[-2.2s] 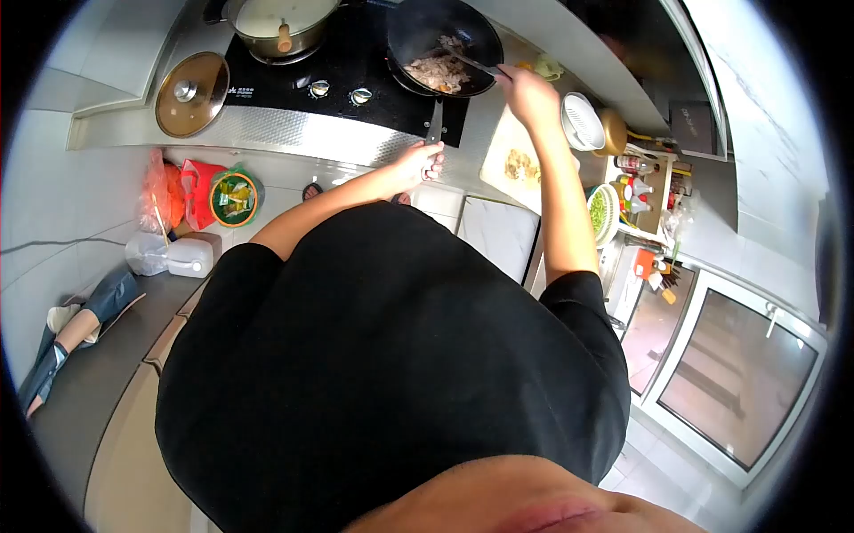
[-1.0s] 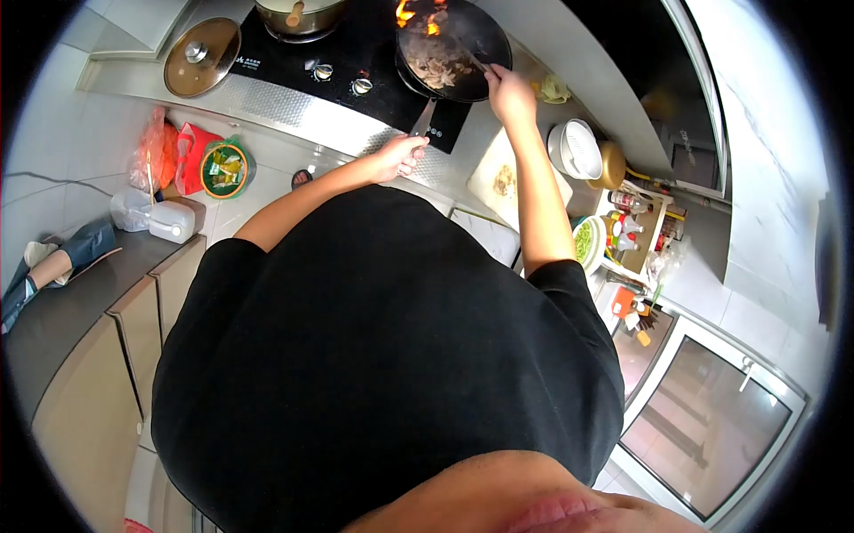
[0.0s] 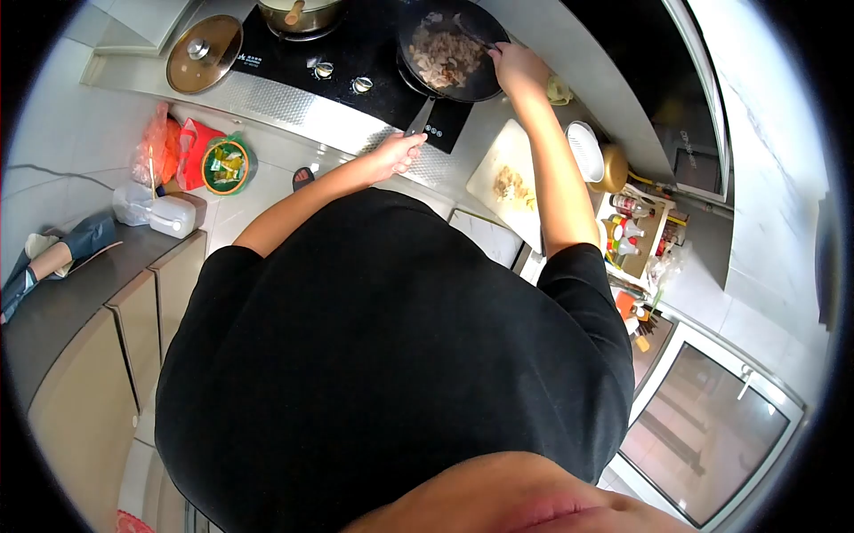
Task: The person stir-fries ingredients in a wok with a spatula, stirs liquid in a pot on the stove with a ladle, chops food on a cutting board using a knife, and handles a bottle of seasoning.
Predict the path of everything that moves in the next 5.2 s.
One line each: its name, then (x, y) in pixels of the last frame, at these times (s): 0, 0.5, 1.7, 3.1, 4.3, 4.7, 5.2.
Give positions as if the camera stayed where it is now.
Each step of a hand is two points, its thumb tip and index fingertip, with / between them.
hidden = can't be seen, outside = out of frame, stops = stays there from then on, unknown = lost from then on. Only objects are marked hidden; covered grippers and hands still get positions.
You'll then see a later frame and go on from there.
metal spatula: (476, 39) (502, 43) (520, 68) (490, 61) (521, 101) (480, 64) (511, 97)
right hand: (493, 49)/(501, 52) (513, 40)/(519, 40) (549, 59)/(553, 72) (507, 84)/(513, 74) (549, 121)/(550, 104) (489, 94)/(498, 80) (543, 124)/(542, 107)

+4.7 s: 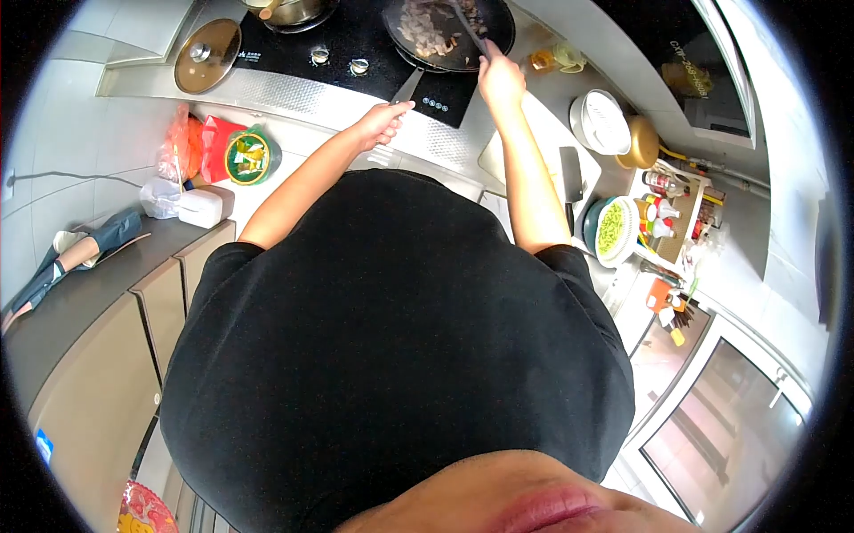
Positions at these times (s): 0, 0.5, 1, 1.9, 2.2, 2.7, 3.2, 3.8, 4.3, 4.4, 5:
metal spatula: (470, 29) (505, 58) (491, 51) (480, 70) stops
wooden-handled ladle: (270, 11) (270, 11) (270, 11) (270, 11) (270, 11) outside (261, 3) outside outside (266, 1) outside
right hand: (481, 58)/(489, 43) (541, 83)/(538, 65) (521, 77)/(522, 62) (490, 113)/(505, 93) (327, 55)/(341, 22) outside (243, 10)/(248, 10) outside (257, 5)/(258, 2) (255, 10)/(254, 8) outside

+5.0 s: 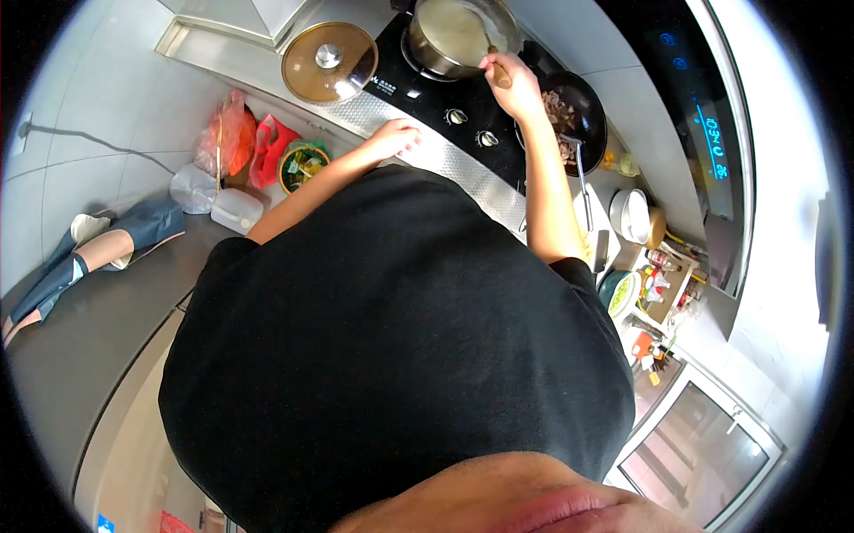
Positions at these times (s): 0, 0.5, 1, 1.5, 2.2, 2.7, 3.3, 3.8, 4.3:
wooden-handled ladle: (495, 59) (497, 77) (506, 62) (509, 70) (505, 79) (513, 73) (509, 67) (493, 68) (453, 81)
left hand: (415, 132)/(422, 134) (415, 132)/(423, 135) (413, 131)/(419, 134) (415, 132)/(421, 133) (411, 131)/(418, 133) (411, 130)/(417, 133) (411, 132)/(418, 134) (411, 136)/(419, 138) (432, 155)/(438, 157)
right hand: (488, 66)/(487, 62) (502, 91)/(499, 88) (500, 65)/(497, 61) (535, 83)/(527, 77) (496, 93)/(496, 87) (515, 67)/(510, 80) (542, 80)/(529, 84) (484, 88)/(483, 78) (499, 122)/(502, 92)

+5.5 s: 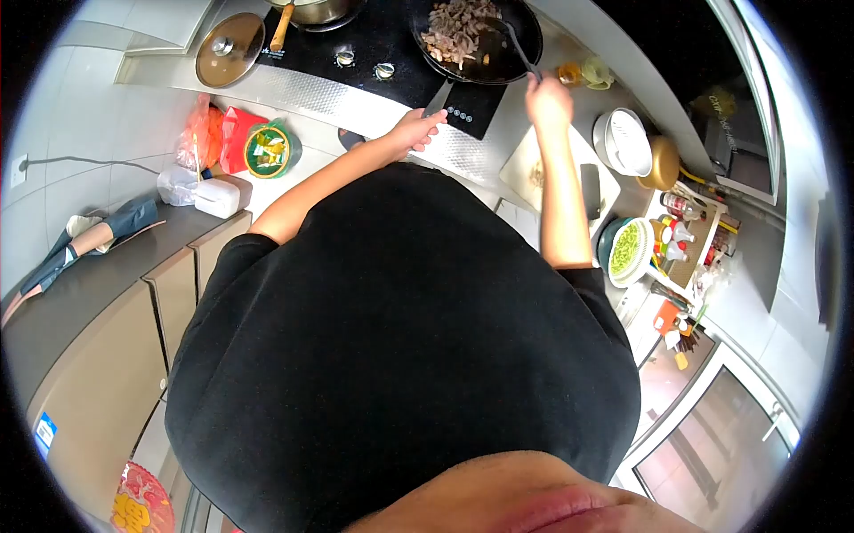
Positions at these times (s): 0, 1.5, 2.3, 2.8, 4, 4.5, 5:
metal spatula: (522, 53) (521, 29) (516, 43) (540, 74) (506, 26) (511, 68) (508, 37)
right hand: (530, 73)/(539, 85) (530, 49)/(540, 45) (530, 65)/(536, 66) (563, 99)/(568, 86) (518, 48)/(528, 43) (544, 78)/(548, 74) (515, 53)/(524, 47)

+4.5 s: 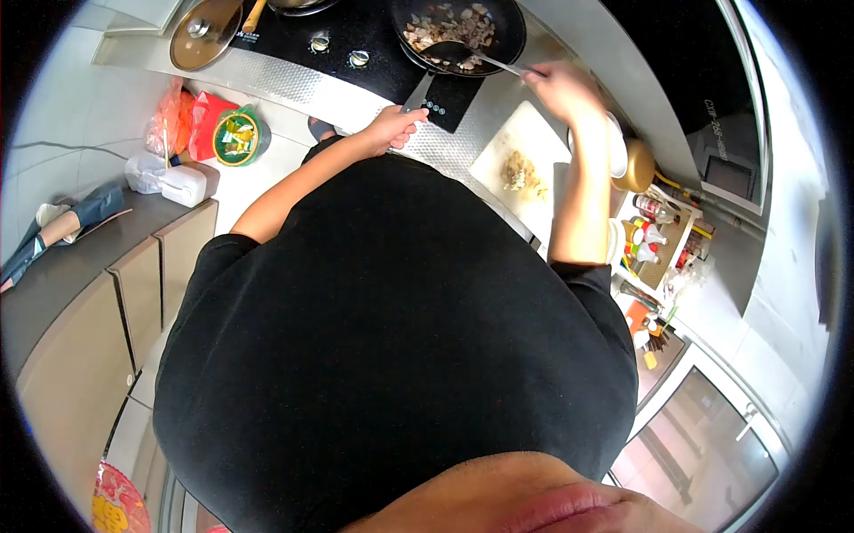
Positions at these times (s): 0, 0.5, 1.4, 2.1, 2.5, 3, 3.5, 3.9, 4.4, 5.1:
black wok: (459, 32) (460, 32) (462, 32) (463, 34) (465, 36) (462, 30) (444, 19) (434, 19) (436, 14) (431, 10)
metal spatula: (491, 60) (491, 30) (480, 40) (499, 39) (518, 76) (471, 44) (463, 47) (483, 57) (473, 50) (448, 32)
left hand: (427, 112)/(422, 123) (427, 112)/(422, 123) (424, 109)/(417, 122) (423, 110)/(418, 124) (420, 108)/(416, 120) (415, 107)/(408, 118) (408, 108)/(400, 116) (406, 108)/(401, 119) (400, 103)/(396, 114) (398, 104)/(393, 113)
right hand: (525, 72)/(529, 69) (497, 46)/(507, 41) (495, 60)/(503, 51) (499, 60)/(509, 55) (542, 100)/(548, 90) (485, 69)/(492, 59) (475, 69)/(486, 62) (488, 82)/(503, 83) (477, 69)/(492, 69) (458, 58)/(472, 52)

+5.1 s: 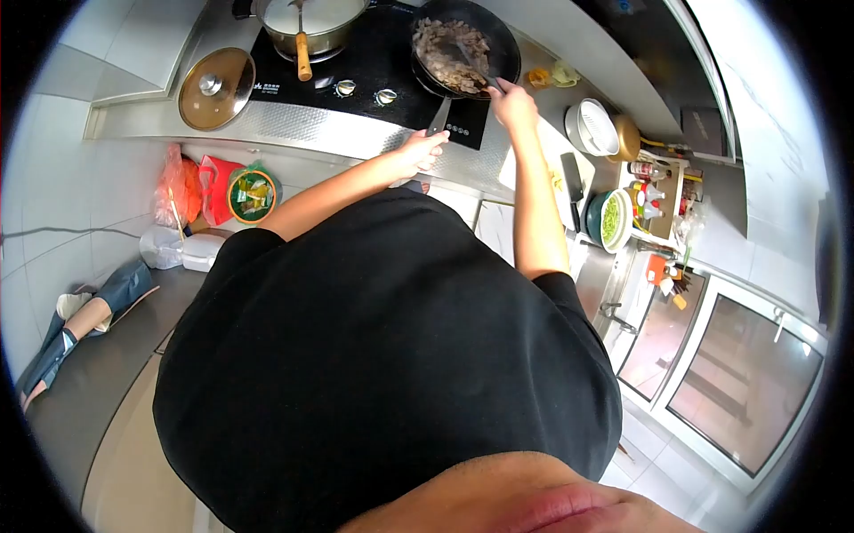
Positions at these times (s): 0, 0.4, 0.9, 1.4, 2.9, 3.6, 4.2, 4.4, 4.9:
metal spatula: (476, 65) (504, 90) (498, 84) (518, 106) (496, 38) (507, 68) (517, 82) (505, 60) (521, 89)
left hand: (447, 134)/(443, 143) (447, 135)/(444, 144) (364, 103)/(355, 97) (349, 97)/(343, 81) (446, 127)/(442, 139) stops
right hand: (491, 88)/(497, 80) (523, 106)/(531, 101) (517, 104)/(525, 97) (539, 126)/(545, 118) (499, 55)/(508, 54) (528, 84)/(533, 78) (538, 92)/(544, 85) (517, 78)/(523, 76) (538, 107)/(543, 102)

